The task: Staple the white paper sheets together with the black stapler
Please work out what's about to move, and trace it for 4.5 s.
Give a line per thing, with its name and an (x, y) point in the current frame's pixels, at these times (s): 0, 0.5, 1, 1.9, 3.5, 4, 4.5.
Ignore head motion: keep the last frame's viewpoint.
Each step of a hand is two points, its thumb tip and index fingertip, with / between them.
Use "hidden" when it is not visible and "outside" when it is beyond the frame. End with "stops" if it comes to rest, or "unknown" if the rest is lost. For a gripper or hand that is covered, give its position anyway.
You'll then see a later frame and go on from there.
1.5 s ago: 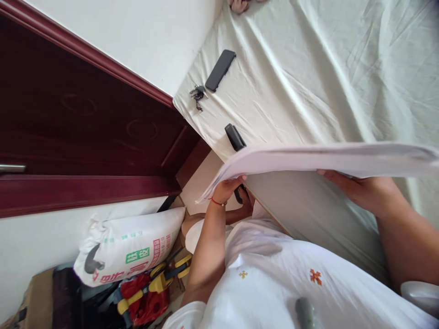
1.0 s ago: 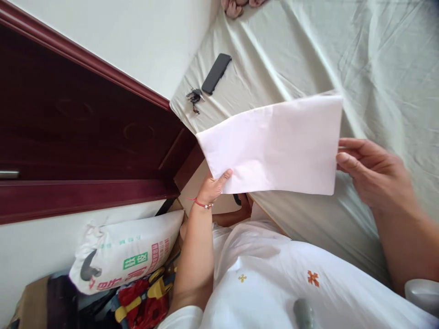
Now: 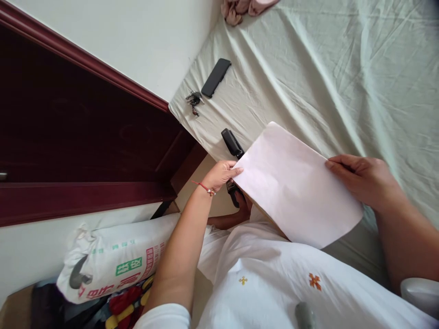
stack of white paper sheets: (295, 186) (295, 180) (294, 178) (297, 175) (279, 158) (275, 164) (281, 163)
left hand: (248, 171)/(243, 175) (243, 164)/(236, 167) (240, 158)/(235, 162) (229, 166)/(239, 149) (237, 166)/(241, 172) (240, 170)/(242, 180) (234, 169)/(242, 172)
right hand: (327, 165)/(324, 171) (329, 162)/(327, 167) (330, 162)/(327, 167) (332, 162)/(329, 166) (313, 148)/(317, 148) (308, 158)/(314, 155) (309, 152)/(327, 159)

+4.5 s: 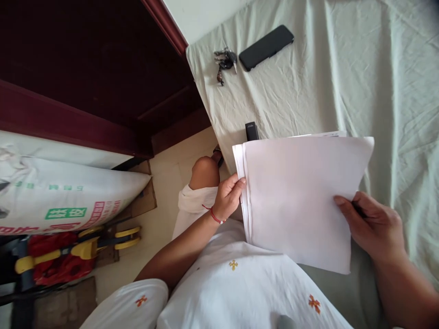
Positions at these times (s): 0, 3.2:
left hand: (244, 179)/(250, 183) (257, 187)/(257, 180)
right hand: (336, 201)/(348, 216) (353, 192)/(356, 192)

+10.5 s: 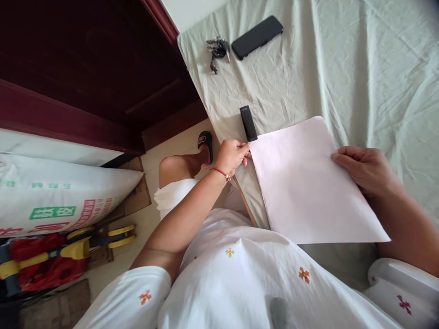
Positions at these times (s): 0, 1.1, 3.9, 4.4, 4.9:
stack of white paper sheets: (310, 181) (312, 180) (316, 192) (311, 189) (312, 181)
left hand: (251, 145)/(251, 151) (247, 141)/(254, 127) unknown

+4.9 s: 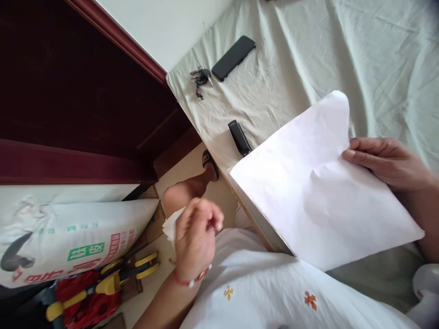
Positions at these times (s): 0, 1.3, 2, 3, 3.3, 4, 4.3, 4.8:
stack of white paper sheets: (318, 186) (307, 182) (300, 179) (305, 179) (303, 178) (299, 177) stops
left hand: (217, 201)/(223, 208) (249, 179)/(252, 175) (249, 181)/(253, 178) (255, 183)/(253, 191) (258, 184)/(258, 178) (255, 182)/(256, 188) (258, 183)/(253, 195) (263, 186)/(259, 192)
right hand: (342, 155)/(341, 160) (333, 155)/(331, 157) (337, 151)/(329, 143) (340, 145)/(334, 141) (345, 143)/(341, 145) (341, 145)/(343, 144) stops

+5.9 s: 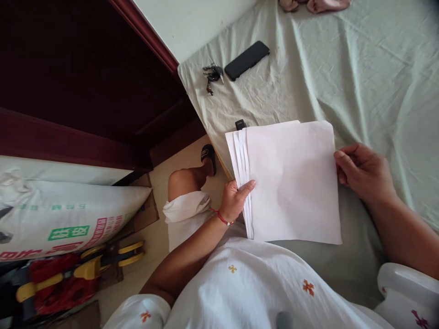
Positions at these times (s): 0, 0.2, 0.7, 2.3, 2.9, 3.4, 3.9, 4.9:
stack of white paper sheets: (285, 181) (256, 160) (275, 154) (294, 179) (298, 175) (294, 177) (328, 217) (314, 191)
left hand: (255, 181)/(256, 180) (235, 169)/(233, 164) (248, 167)/(247, 161) (227, 170)/(227, 159) (241, 190)/(246, 181) (245, 186)/(243, 190) (276, 196)/(261, 191) (236, 155)/(240, 140)
right hand: (334, 153)/(338, 161) (352, 158)/(342, 171) (337, 187)/(312, 173) (339, 183)/(336, 164) (332, 180)/(331, 174) (394, 139)/(364, 132) (340, 180)/(336, 176) (329, 166)/(331, 171)

